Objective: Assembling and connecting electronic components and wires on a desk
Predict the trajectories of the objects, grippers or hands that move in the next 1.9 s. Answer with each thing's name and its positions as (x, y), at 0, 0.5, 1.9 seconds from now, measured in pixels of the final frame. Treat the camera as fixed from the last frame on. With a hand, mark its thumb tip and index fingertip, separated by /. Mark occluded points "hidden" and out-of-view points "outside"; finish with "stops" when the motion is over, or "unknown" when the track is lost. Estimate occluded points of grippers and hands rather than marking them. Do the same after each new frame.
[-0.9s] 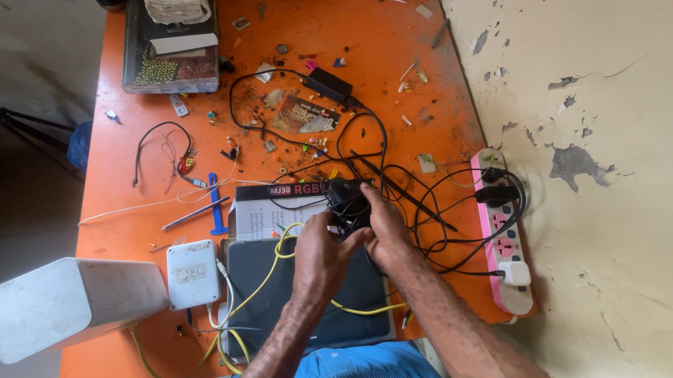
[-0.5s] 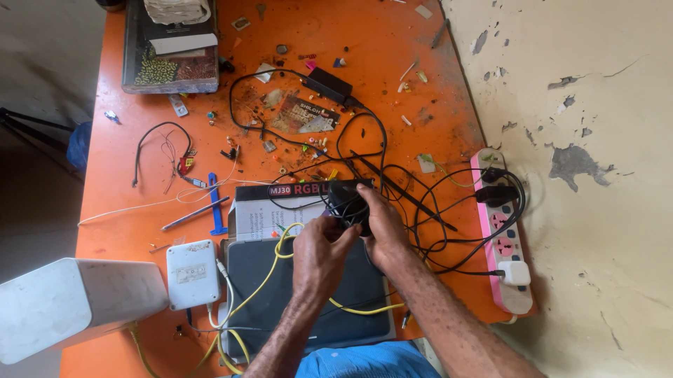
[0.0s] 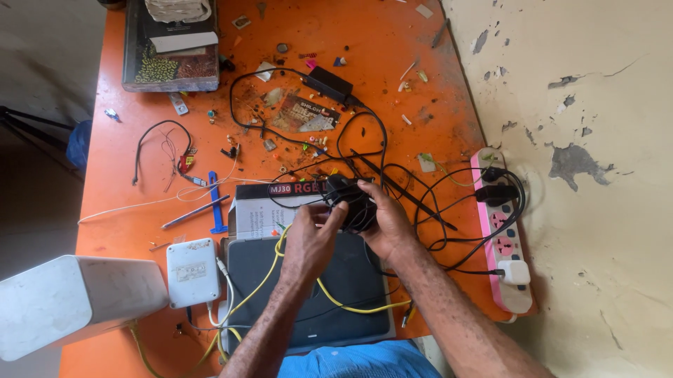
black mouse wrapped in its cable: (350, 204) (329, 209) (274, 208)
left hand: (342, 206)/(325, 210) (305, 198)/(320, 199) (255, 206)/(266, 200)
right hand: (365, 183)/(353, 186) (353, 181)/(336, 184) (322, 193)/(303, 190)

